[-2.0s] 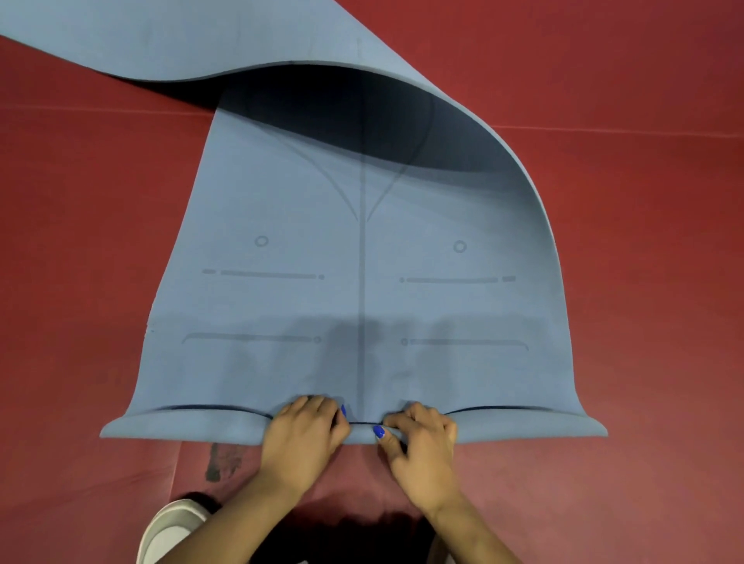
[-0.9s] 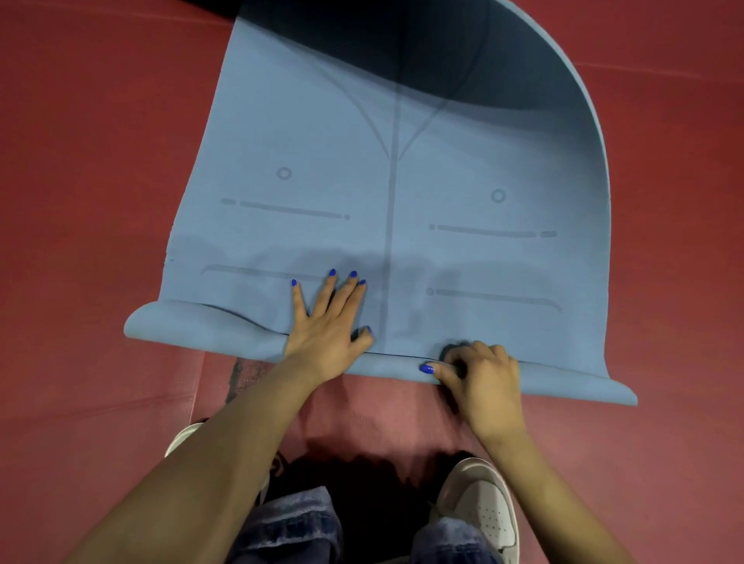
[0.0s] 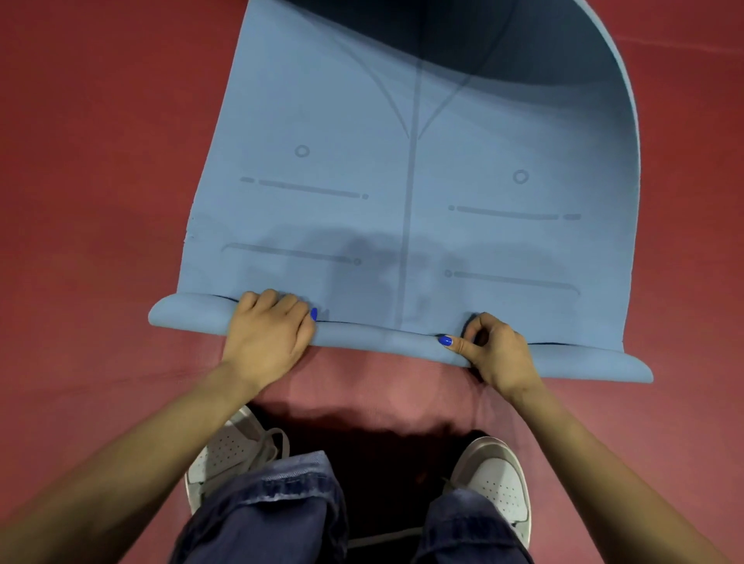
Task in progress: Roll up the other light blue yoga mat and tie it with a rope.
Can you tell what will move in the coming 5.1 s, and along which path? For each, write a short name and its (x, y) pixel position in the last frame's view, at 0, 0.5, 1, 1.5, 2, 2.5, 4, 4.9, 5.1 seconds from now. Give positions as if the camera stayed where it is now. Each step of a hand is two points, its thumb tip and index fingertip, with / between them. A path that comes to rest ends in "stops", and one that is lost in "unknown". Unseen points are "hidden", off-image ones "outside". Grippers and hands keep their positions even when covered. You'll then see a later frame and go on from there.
light blue yoga mat: (409, 180) (409, 190) (410, 209) (411, 217) (411, 225) (409, 222) (405, 216) (408, 206) (409, 202)
left hand: (307, 308)/(294, 322) (313, 303)/(286, 296) (315, 286)/(301, 256) (333, 306)/(312, 275) (282, 327)/(257, 310) (271, 290)/(251, 303) (294, 317)/(271, 300) (296, 287)/(264, 276) (286, 286)/(262, 283)
right hand: (437, 336)/(466, 344) (444, 332)/(466, 347) (458, 342)/(474, 340) (464, 323)/(481, 334) (467, 311)/(479, 326) (472, 311)/(483, 325) (509, 332)/(541, 342) (538, 325)/(570, 334) (547, 329)/(572, 339)

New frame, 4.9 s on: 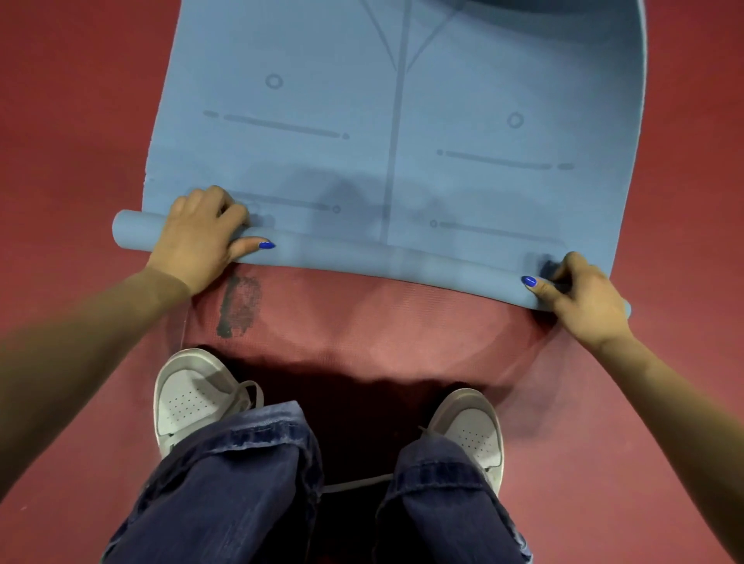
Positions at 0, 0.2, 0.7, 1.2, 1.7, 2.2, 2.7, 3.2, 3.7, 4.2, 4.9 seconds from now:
light blue yoga mat: (393, 145) (394, 141) (397, 133) (398, 127) (398, 114) (398, 105) (399, 105) (404, 63) (408, 56) (409, 54) (403, 57)
left hand: (270, 234)/(234, 223) (259, 234)/(233, 231) (262, 239)/(244, 214) (236, 188)/(227, 208) (267, 190)/(239, 192) (263, 169)/(241, 184) (265, 205)/(249, 166) (259, 151)/(244, 121) (259, 162)/(251, 117) (255, 139)/(253, 92) (254, 154)/(253, 134)
right hand: (525, 278)/(556, 288) (533, 282)/(557, 293) (521, 299)/(547, 275) (550, 245)/(538, 235) (549, 227)/(559, 229) (566, 219)/(566, 221) (507, 251)/(544, 214) (497, 204)/(533, 161) (487, 170)/(516, 145) (486, 192)/(509, 146) (488, 202)/(502, 186)

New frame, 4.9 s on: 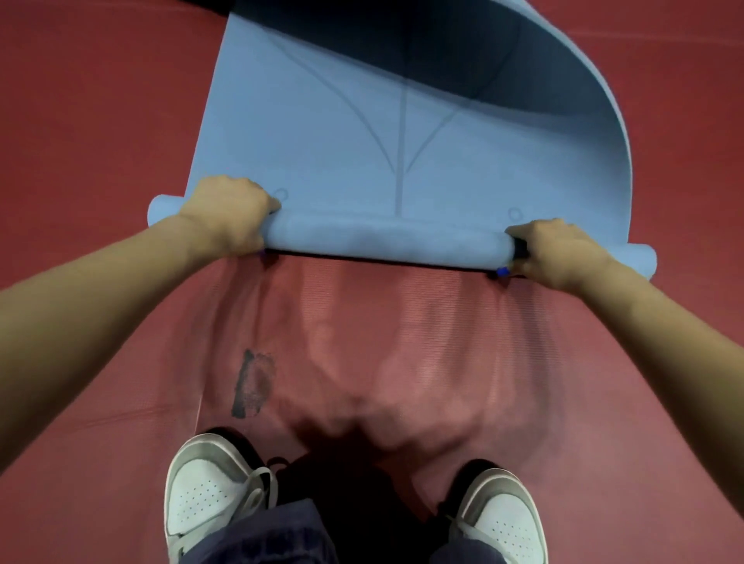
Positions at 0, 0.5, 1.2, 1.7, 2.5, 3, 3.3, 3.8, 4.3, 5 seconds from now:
light blue yoga mat: (403, 142) (400, 201) (398, 204) (398, 194) (396, 160) (399, 147) (398, 130) (401, 106) (389, 159) (383, 244)
left hand: (268, 235)/(268, 217) (225, 359)/(249, 317) (240, 356)/(261, 297) (314, 309)/(284, 254) (334, 286)/(321, 249) (351, 272)/(328, 198) (347, 250)/(332, 184) (304, 205)/(318, 170) (288, 302)/(302, 261) (312, 388)/(299, 355)
right hand: (498, 265)/(511, 248) (519, 381)/(520, 330) (487, 377)/(547, 334) (456, 332)/(551, 300) (461, 252)/(498, 226) (453, 275)/(484, 231) (454, 281)/(482, 222) (459, 244)/(472, 175) (477, 323)/(481, 273) (470, 443)/(472, 371)

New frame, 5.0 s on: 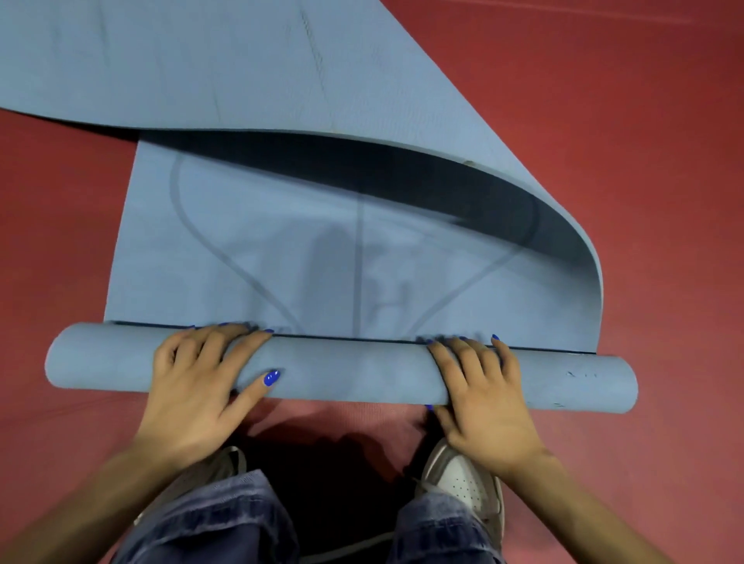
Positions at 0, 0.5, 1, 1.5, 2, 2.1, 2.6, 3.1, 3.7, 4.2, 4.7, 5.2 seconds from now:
light blue yoga mat: (343, 221) (344, 205) (340, 186) (337, 181) (335, 159) (335, 148) (334, 123) (333, 133) (328, 237) (309, 222) (290, 195) (331, 163)
left hand: (275, 366)/(262, 336) (268, 287)/(258, 289) (273, 235)/(253, 263) (315, 324)/(269, 277) (315, 246)/(297, 213) (311, 227)/(291, 206) (296, 253)/(292, 171) (287, 263)/(279, 215) (285, 400)/(266, 323) (318, 410)/(321, 301) (313, 382)/(322, 299) (316, 381)/(324, 295)
right hand: (433, 410)/(434, 343) (424, 316)/(433, 310) (446, 248)/(454, 266) (450, 231)/(458, 248) (442, 286)/(458, 246) (442, 262)/(453, 225) (414, 255)/(439, 175) (430, 278)/(425, 214) (445, 414)/(429, 328) (438, 379)/(413, 302) (364, 267)/(347, 215) (536, 51)/outside

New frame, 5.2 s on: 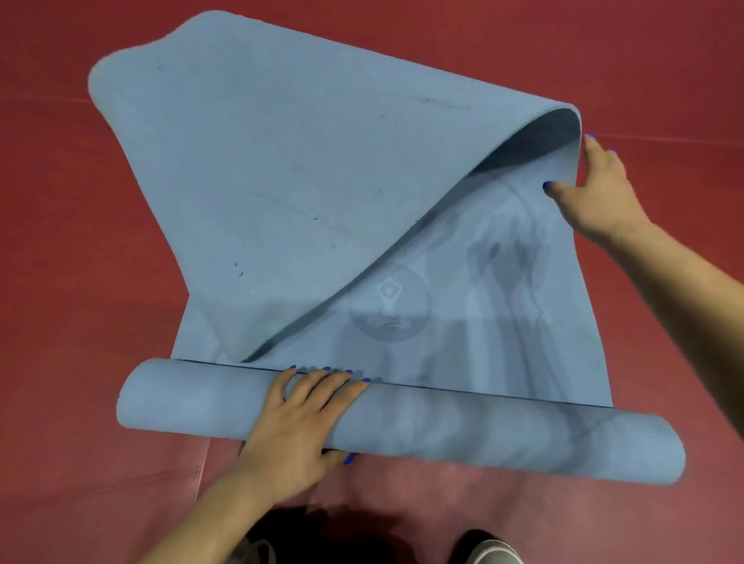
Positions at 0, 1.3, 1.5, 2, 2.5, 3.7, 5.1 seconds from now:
light blue yoga mat: (372, 267) (385, 262) (382, 263) (393, 266) (397, 233) (393, 219) (391, 341)
left hand: (348, 472)/(360, 384) (345, 481)/(365, 396) (363, 491)/(368, 389) (376, 438)/(373, 360) (314, 355)/(279, 302) (285, 325)/(294, 267) (329, 428)/(324, 403)
right hand: (546, 183)/(585, 134) (510, 68)/outside (415, 259)/(444, 205) (450, 459)/(477, 405) (455, 333)/(457, 301) (469, 345)/(466, 275) (488, 508)/(478, 397)

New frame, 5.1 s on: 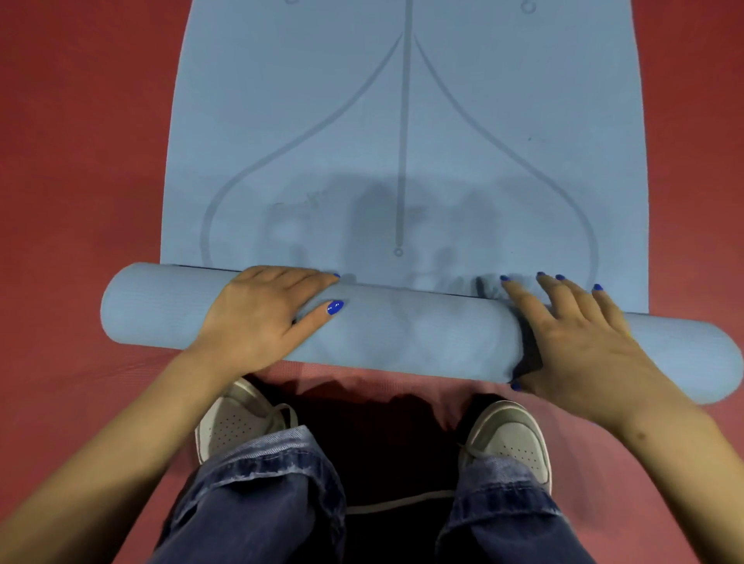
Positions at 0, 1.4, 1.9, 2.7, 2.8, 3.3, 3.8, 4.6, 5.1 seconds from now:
light blue yoga mat: (402, 209) (408, 135) (410, 116) (410, 108) (411, 108) (406, 196) (401, 251) (405, 215) (407, 160)
left hand: (337, 301)/(332, 282) (355, 286)/(346, 181) (359, 243)/(356, 131) (339, 212)/(365, 125) (340, 216)/(364, 130) (335, 339)/(359, 240) (321, 411)/(348, 302) (369, 255)/(361, 248) (358, 228)/(356, 192)
right hand: (504, 374)/(501, 267) (488, 263)/(500, 200) (455, 272)/(489, 169) (466, 221)/(494, 132) (466, 225)/(495, 137) (468, 327)/(499, 263) (455, 391)/(494, 328) (422, 392)/(445, 302) (416, 282)/(442, 221)

